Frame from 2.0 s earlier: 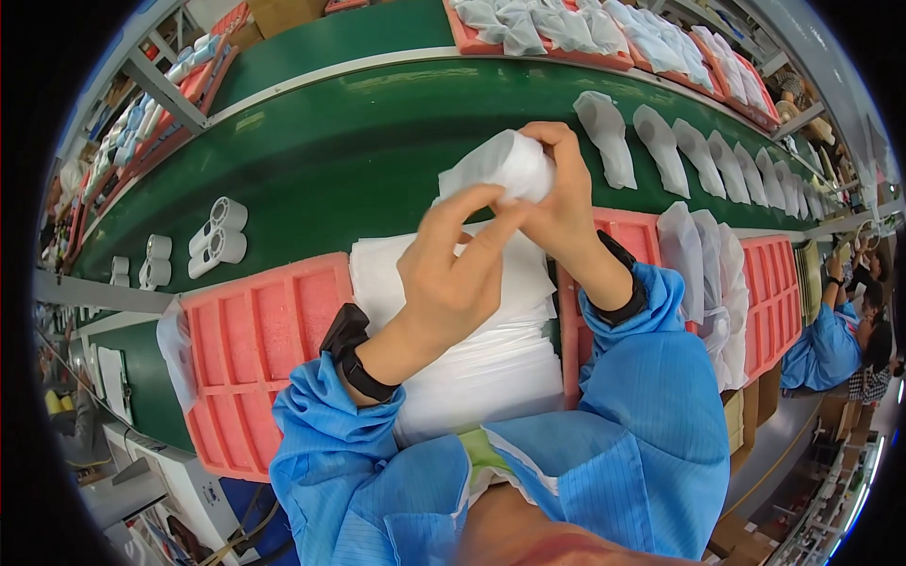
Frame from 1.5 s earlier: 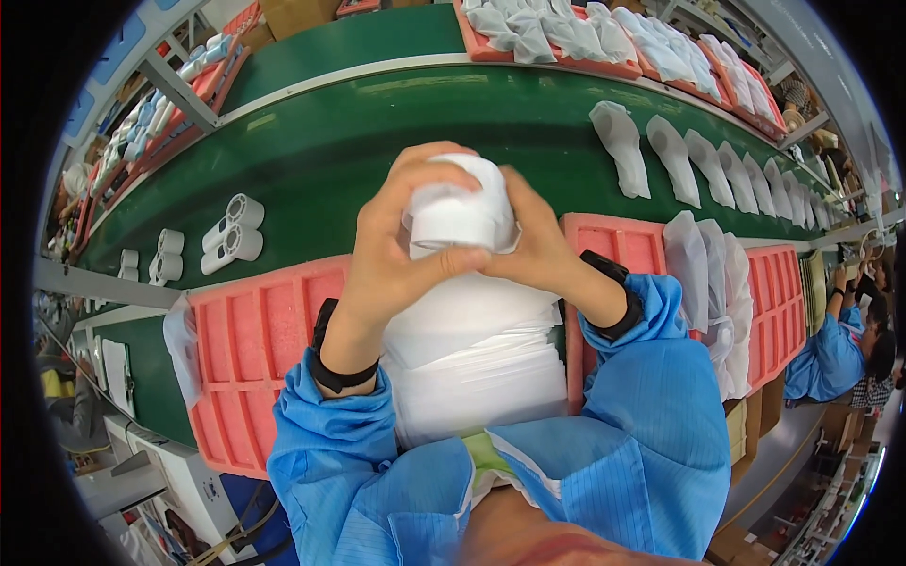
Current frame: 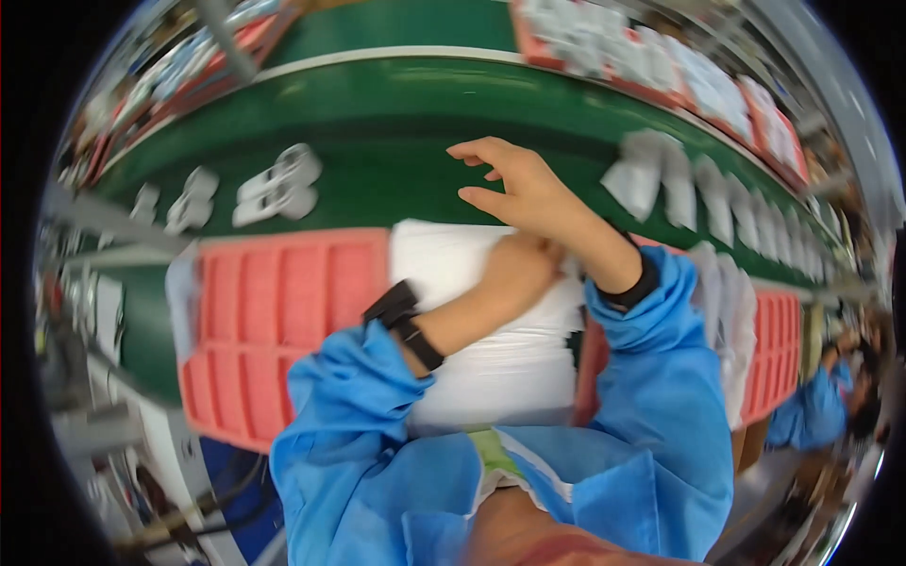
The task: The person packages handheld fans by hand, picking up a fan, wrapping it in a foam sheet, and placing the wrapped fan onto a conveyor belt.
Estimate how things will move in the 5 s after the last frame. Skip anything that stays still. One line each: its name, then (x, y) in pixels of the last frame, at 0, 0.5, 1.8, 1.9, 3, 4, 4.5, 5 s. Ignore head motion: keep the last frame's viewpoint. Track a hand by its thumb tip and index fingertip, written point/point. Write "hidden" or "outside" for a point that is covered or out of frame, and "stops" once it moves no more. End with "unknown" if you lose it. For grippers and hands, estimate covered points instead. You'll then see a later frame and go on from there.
white handheld fan: (278, 207) (269, 213) (595, 204) (585, 205) (529, 201) (529, 174) (526, 178) (582, 136)
white foam sleeve: hidden hidden (541, 206) (538, 204) (533, 199) (531, 174) (524, 175) (582, 136)
left hand: (553, 275)/(550, 255) (555, 278)/(557, 258) (495, 185)/(499, 185) (491, 180)/(497, 179) (514, 211)/(510, 153) (501, 201)/(487, 190) (451, 157)/(439, 155) (536, 277)/(522, 257)
right hand: (464, 194)/(454, 151) (299, 229)/(304, 188) (583, 236)/(572, 171) (567, 239)/(556, 172) (500, 237)/(536, 177) (507, 223)/(525, 195) (528, 219)/(533, 193) (590, 166)/(597, 135)

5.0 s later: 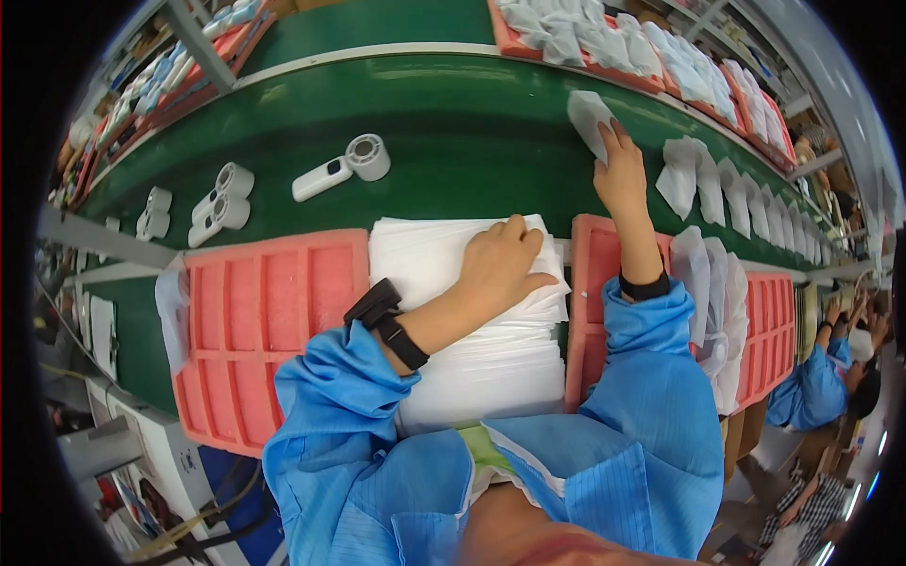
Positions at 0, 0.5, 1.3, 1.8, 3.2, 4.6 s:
white handheld fan: (592, 125) (668, 162) stops
white handheld fan: (344, 166) (342, 165) (619, 159) (568, 189) (589, 186) (531, 155)
white foam sleeve: (592, 125) (668, 162) stops
white foam sleeve: hidden hidden (487, 240) (508, 197) (555, 185) (521, 156)
left hand: (542, 274)/(528, 252) (528, 263)/(522, 252) (503, 201)/(499, 202) (463, 161)/(469, 161) (510, 238)/(548, 206) (499, 192)/(488, 180)
right hand: (597, 157)/(603, 124) (374, 173)/(376, 130) (648, 189)/(651, 121) (510, 233)/(511, 154) (512, 209)/(521, 149) (504, 209)/(519, 176)

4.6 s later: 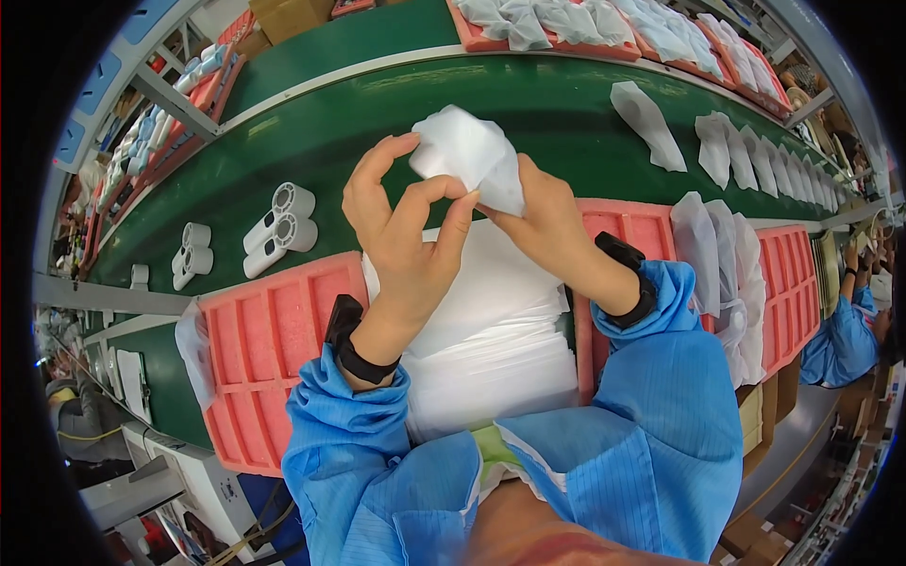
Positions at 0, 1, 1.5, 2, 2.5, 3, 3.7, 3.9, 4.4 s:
white handheld fan: (469, 158) (553, 120) (558, 128) stops
white handheld fan: (282, 242) (282, 242) (279, 254) (338, 199) (550, 159) (441, 212) (392, 198) (415, 200) (440, 172)
white foam sleeve: (469, 158) (553, 120) (558, 128) stops
white foam sleeve: hidden hidden hidden hidden (452, 251) (430, 193) (414, 185) (434, 194) (448, 169)
left hand: (470, 196)/(453, 187) (529, 246)/(514, 224) (528, 251)/(522, 233) (525, 240)/(518, 232) (479, 202)/(473, 200) (434, 183)/(444, 176) (459, 200)/(433, 141) (460, 218)/(429, 155) (464, 202)/(443, 193)
right hand: (487, 209)/(495, 173) (570, 157)/(574, 129) (342, 242)/(323, 204) (434, 186)/(434, 125) (608, 178)/(591, 105) (484, 237)/(455, 159) (478, 214)/(472, 143) (471, 250)/(448, 192) (481, 211)/(493, 181)

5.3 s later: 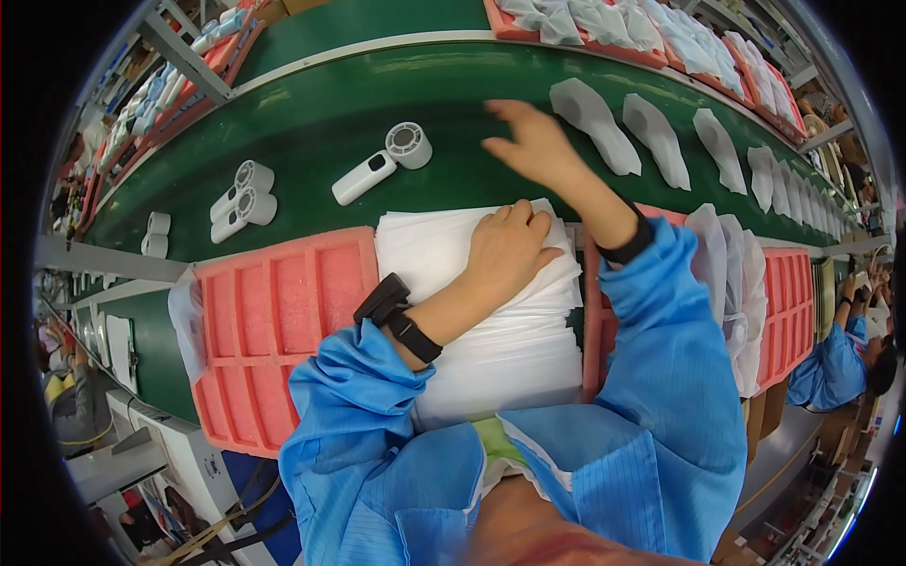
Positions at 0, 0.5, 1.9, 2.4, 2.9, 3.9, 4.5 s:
white handheld fan: (385, 160) (449, 143) (538, 165) (476, 166) (483, 171) (629, 125) (629, 125)
white handheld fan: (246, 214) (246, 214) (246, 214) (246, 214) (246, 214) (246, 214) (296, 193)
white foam sleeve: hidden hidden (515, 164) (474, 168) (480, 172) (629, 125) (629, 125)
left hand: (549, 253)/(538, 232) (545, 248)/(541, 236) (538, 229)/(556, 187) (516, 209)/(484, 124) (518, 202)/(495, 180) (565, 256)/(546, 229) (559, 240)/(555, 231)
right hand: (489, 145)/(491, 99) (449, 160)/(458, 109) (533, 188)/(542, 124) (506, 224)/(518, 166) (517, 206)/(532, 173) (556, 134)/(556, 92) (341, 196)/(345, 152)

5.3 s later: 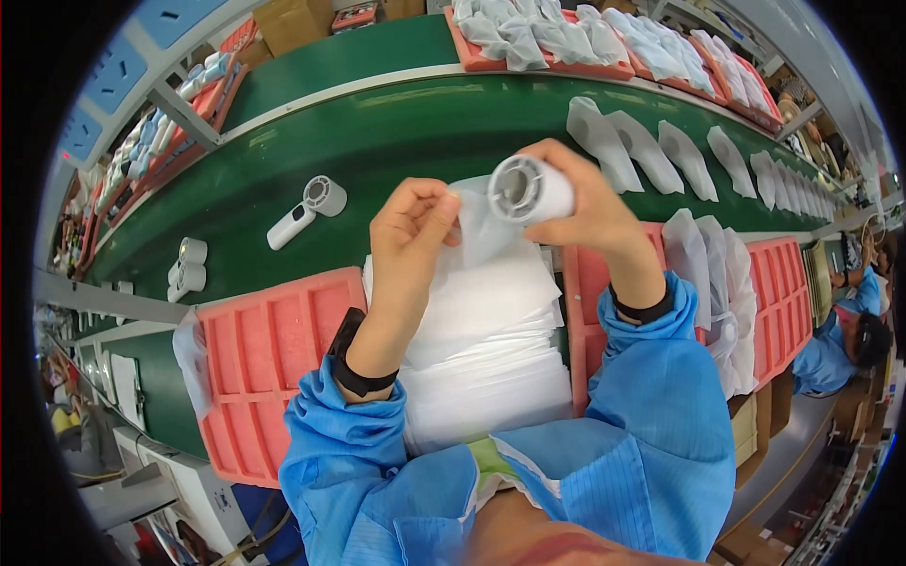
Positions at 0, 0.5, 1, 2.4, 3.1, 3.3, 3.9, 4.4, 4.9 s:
white handheld fan: (529, 191) (499, 205) (503, 184) (485, 180) (579, 147) stops
white handheld fan: (309, 209) (309, 209) (309, 209) (309, 209) (309, 209) (374, 191) (510, 188) (525, 217) (527, 215)
white foam sleeve: (478, 224) (463, 192) (491, 182) (484, 180) (579, 147) stops
left hand: (456, 199)/(456, 198) (481, 234)/(481, 228) (486, 232)/(479, 186) (461, 210)/(443, 208) (531, 276)/(514, 253) (532, 270)/(522, 252) (498, 228)/(462, 175) (520, 285)/(493, 239) (516, 282)/(492, 236)
right hand: (532, 236)/(512, 161) (481, 241)/(473, 155) (486, 213)/(503, 156) (478, 236)/(480, 197) (487, 175)/(488, 131) (398, 193)/(396, 150) (515, 201)/(506, 162) (517, 197)/(517, 154) (524, 184)/(507, 151)

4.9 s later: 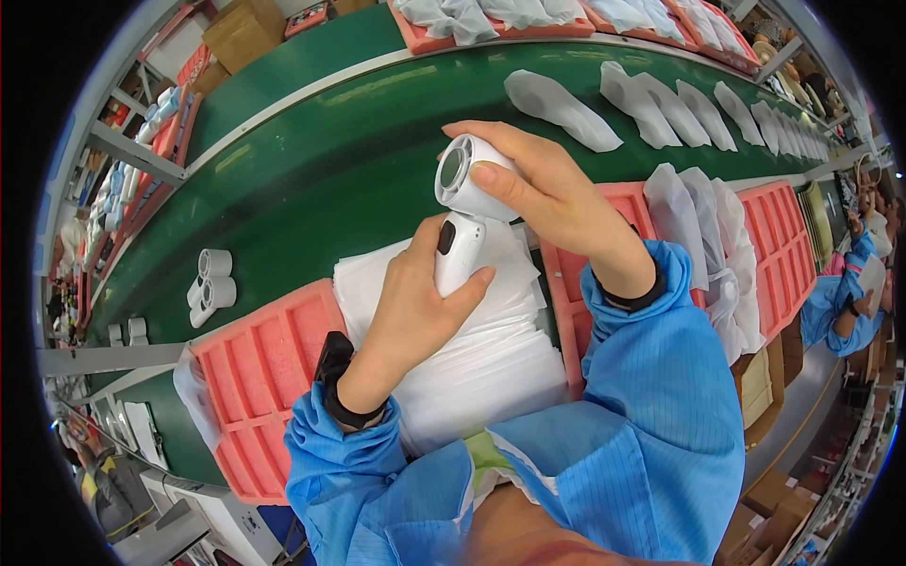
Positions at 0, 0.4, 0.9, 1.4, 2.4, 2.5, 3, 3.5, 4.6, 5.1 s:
white handheld fan: (467, 211) (466, 208) (493, 125) (556, 123) (470, 205) (471, 205) (402, 235) (378, 208) (524, 115) (524, 115)
white handheld fan: (214, 297) (214, 297) (214, 297) (214, 297) (214, 297) (214, 297) (214, 297) (214, 297) (214, 297) (250, 295)
white foam sleeve: hidden hidden (483, 262) (469, 258) (435, 214) (437, 212) (400, 231) (373, 208) (524, 115) (524, 115)
left hand: (489, 272)/(458, 225) (484, 265)/(455, 216) (482, 237)/(454, 212) (469, 236)/(455, 236) (424, 253)/(425, 230) (432, 257)/(438, 226) (387, 251)/(351, 190) (344, 237)/(315, 205) (503, 261)/(486, 246) (503, 250)/(494, 237)
right hand: (473, 166)/(452, 130) (455, 215)/(454, 138) (503, 138)/(517, 87) (572, 151)/(591, 72) (445, 236)/(399, 173) (436, 239)/(406, 179) (426, 258)/(418, 165) (435, 207)/(433, 182) (425, 173)/(414, 131) (304, 289)/(288, 252)

